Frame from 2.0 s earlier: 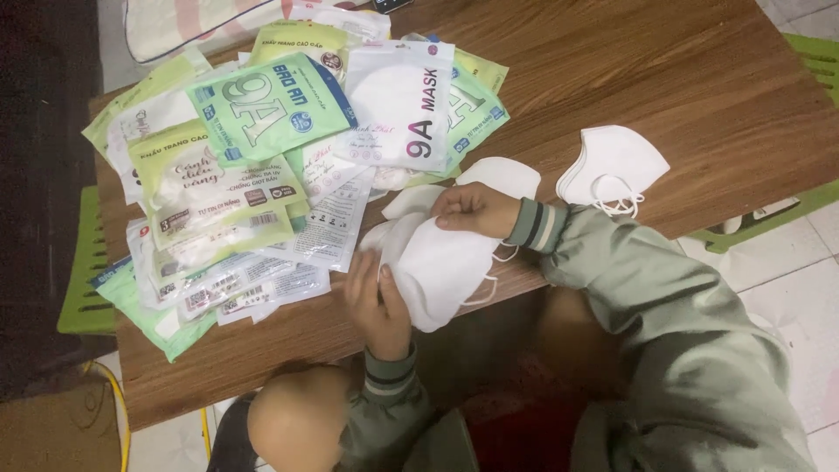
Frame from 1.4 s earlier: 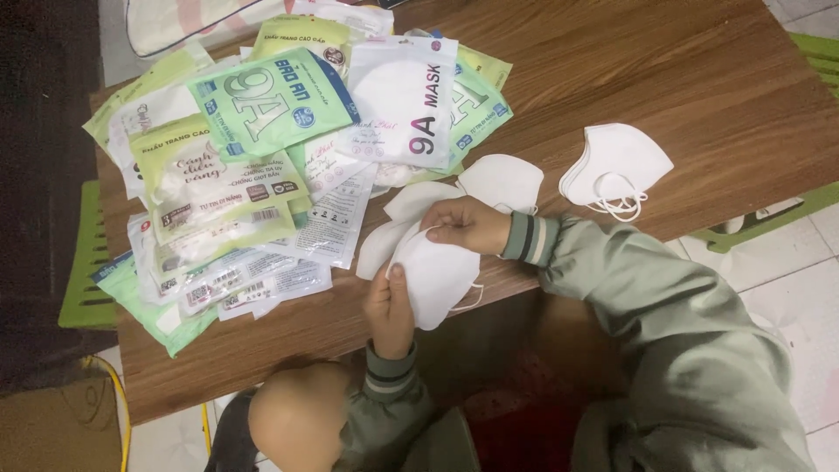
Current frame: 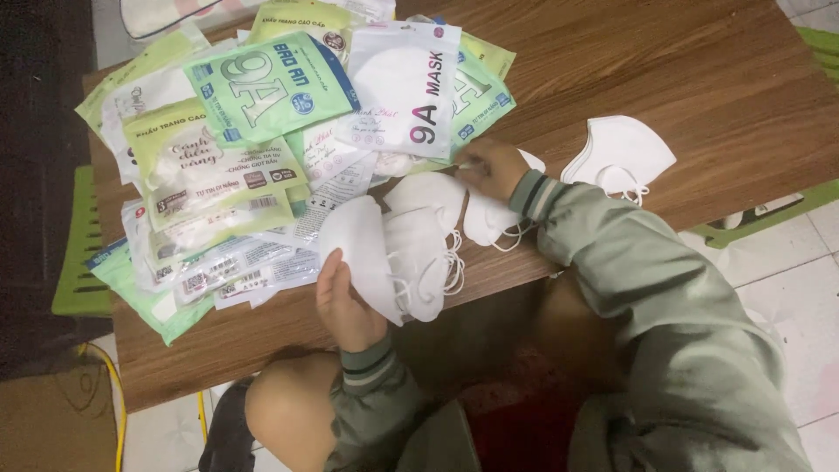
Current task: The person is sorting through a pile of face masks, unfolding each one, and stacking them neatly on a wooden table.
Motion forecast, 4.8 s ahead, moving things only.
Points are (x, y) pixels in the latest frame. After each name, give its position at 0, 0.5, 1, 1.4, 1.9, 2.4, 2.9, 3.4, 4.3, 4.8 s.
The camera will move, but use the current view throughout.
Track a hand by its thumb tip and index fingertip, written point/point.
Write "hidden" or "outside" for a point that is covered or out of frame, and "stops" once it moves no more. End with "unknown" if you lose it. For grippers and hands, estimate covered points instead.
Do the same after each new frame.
white folded face mask: (361, 254) (379, 253) (384, 244) hidden hidden hidden hidden hidden hidden hidden
white folded face mask: (427, 193) (425, 191) (450, 146) (425, 233) (416, 238) (420, 237) (427, 238) (423, 246) (425, 265) (425, 265)
left hand: (343, 267)/(337, 254) (358, 261)/(354, 249) (363, 260)/(358, 248) (370, 255)/(382, 243) (370, 261)/(374, 247) (366, 257)/(376, 254) (365, 255)/(372, 255) (363, 257)/(365, 241) (378, 260)/(377, 250) (385, 250)/(385, 244)
right hand: (457, 174)/(456, 161) (437, 206)/(440, 173) (478, 139)/(485, 123) (444, 193)/(432, 186) (438, 202)/(430, 197) (436, 196)/(428, 187) (438, 209)/(431, 191) (432, 215)/(429, 201) (430, 218)/(431, 224) (484, 189)/(491, 143)

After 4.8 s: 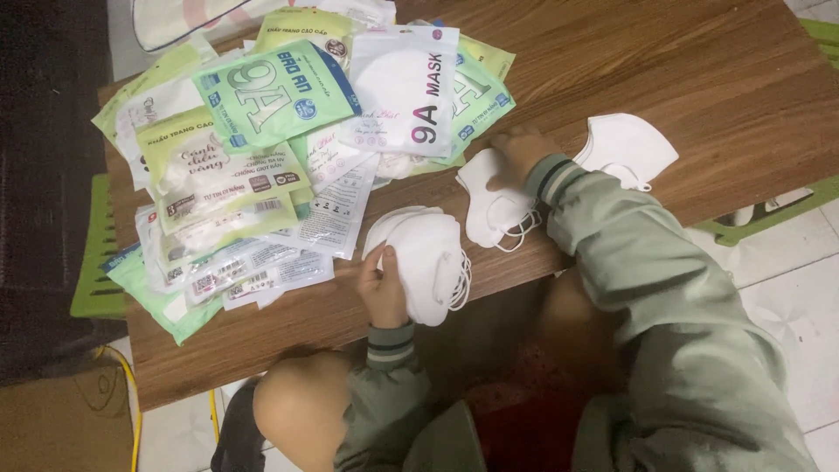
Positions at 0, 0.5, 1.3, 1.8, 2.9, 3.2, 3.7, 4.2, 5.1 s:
white folded face mask: (426, 262) (434, 243) (420, 244) hidden hidden hidden hidden hidden hidden
white folded face mask: (492, 194) (488, 193) (479, 169) (446, 249) (444, 254) (445, 255) (446, 258) (441, 255) hidden
white folded face mask: hidden hidden hidden (524, 183) (524, 183) (515, 194) (518, 195) (520, 148) (453, 241)
left hand: (388, 249)/(387, 243) (394, 230)/(394, 226) (379, 243)/(378, 229) (392, 245)/(394, 232) (413, 247)/(414, 230) (414, 246)/(416, 230) (418, 246)/(419, 233) (416, 240)/(416, 229) (398, 230)/(403, 223)
right hand: (484, 187)/(490, 141) (491, 166)/(488, 146) (492, 124)/(487, 118) (437, 216)/(427, 205) (482, 164)/(490, 145) (487, 168)/(498, 148) (490, 163)/(499, 154) (498, 119)/(505, 112) (469, 175)/(473, 154)

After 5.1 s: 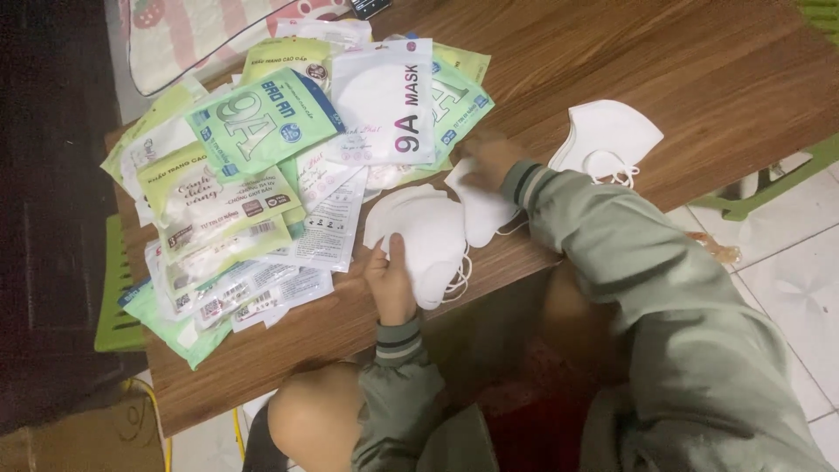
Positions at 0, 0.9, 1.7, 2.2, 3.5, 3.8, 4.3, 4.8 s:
white folded face mask: (481, 203) (461, 143) (446, 264) (438, 259) hidden hidden hidden hidden
white folded face mask: hidden (486, 197) (486, 197) (482, 198) (468, 277) (454, 272) (441, 272) (450, 273)
small stack of white face masks: (608, 139) (608, 139) (608, 139) (608, 139) (608, 139) (608, 139) (586, 149) (534, 184)
left hand: (393, 240)/(398, 233) (390, 251)/(393, 239) (406, 251)/(418, 240) (406, 255)/(383, 234) (422, 247)/(434, 239) (417, 249)/(426, 243) (403, 242)/(411, 235) (406, 242)/(413, 234)
right hand: (457, 179)/(460, 158) (481, 110)/(487, 104) (421, 225)/(419, 218) (472, 178)/(485, 149) (441, 259)/(419, 234) (455, 175)/(448, 160) (591, 139)/(598, 95) (522, 172)/(524, 122)

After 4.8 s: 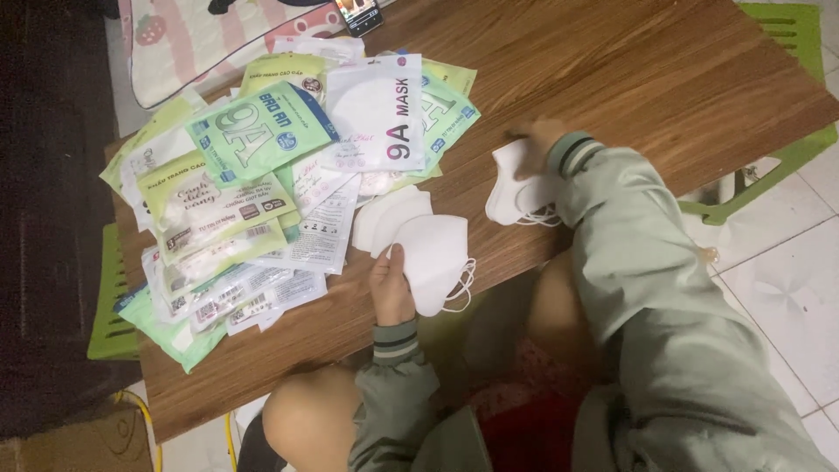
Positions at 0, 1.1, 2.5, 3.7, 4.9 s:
white folded face mask: (434, 260) (413, 256) hidden hidden hidden
small stack of white face masks: (518, 186) (474, 169) stops
white folded face mask: hidden (478, 228) (449, 259) (435, 241) (424, 241)
left hand: (397, 244)/(404, 237) (388, 250)/(395, 237) (419, 271)/(422, 275) (404, 231)/(415, 234) (387, 229)/(396, 228)
right hand: (508, 176)/(508, 130) (472, 206)/(454, 190) outside (490, 183)/(503, 149) (478, 164)/(476, 159)

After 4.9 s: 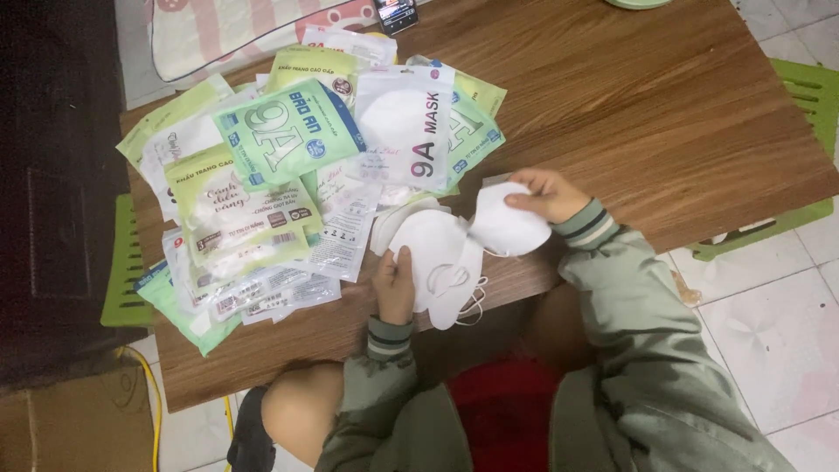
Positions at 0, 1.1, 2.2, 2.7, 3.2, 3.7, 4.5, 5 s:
white folded face mask: (507, 219) (447, 263) (446, 262) (440, 273) hidden hidden hidden hidden
white folded face mask: hidden (503, 212) (501, 208) (496, 204) (446, 262) (424, 254) (447, 264) (441, 261)
left hand: (402, 245)/(410, 242) (424, 256)/(404, 226) (425, 257)/(428, 246) (415, 249)/(420, 242) (416, 248)/(417, 248) (422, 283)/(421, 280) (418, 250)/(414, 266) (413, 245)/(413, 256)
right hand: (501, 199)/(499, 193) (496, 204)/(510, 172) (513, 189)/(516, 179) (510, 175)/(507, 169) (407, 157)/(400, 140) (369, 28)/(378, 11) (451, 144)/(446, 131) (492, 201)/(504, 153)

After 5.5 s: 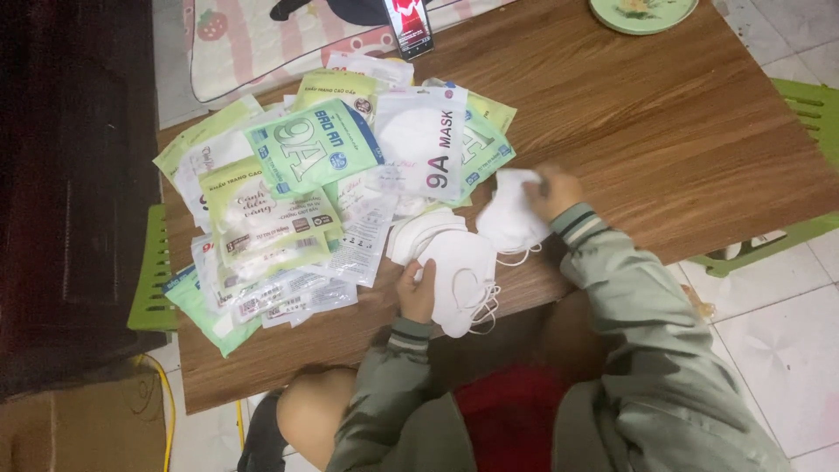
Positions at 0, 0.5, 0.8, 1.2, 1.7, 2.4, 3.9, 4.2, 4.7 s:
white folded face mask: (513, 210) (490, 262) (478, 280) (468, 279) (468, 280) hidden hidden hidden hidden
white folded face mask: hidden (536, 210) (536, 210) (536, 210) (515, 223) (487, 273) (460, 287) hidden hidden
white folded face mask: hidden hidden hidden hidden hidden (531, 207) (505, 234) (467, 274) (460, 280)
left hand: (430, 260)/(431, 264) (429, 265)/(435, 267) (449, 267)/(459, 270) (437, 267)/(448, 266) (438, 270)/(447, 269) (434, 266)/(442, 264) (436, 267)/(439, 260) (445, 265)/(447, 262) (441, 269)/(436, 282)
right hand: (527, 182)/(533, 174) (489, 237)/(492, 231) (469, 253)/(469, 250) (492, 209)/(503, 195) (513, 217)/(525, 202) (478, 250)/(470, 223) (504, 223)/(504, 205) (460, 261)/(458, 248) (392, 81)/(403, 54)

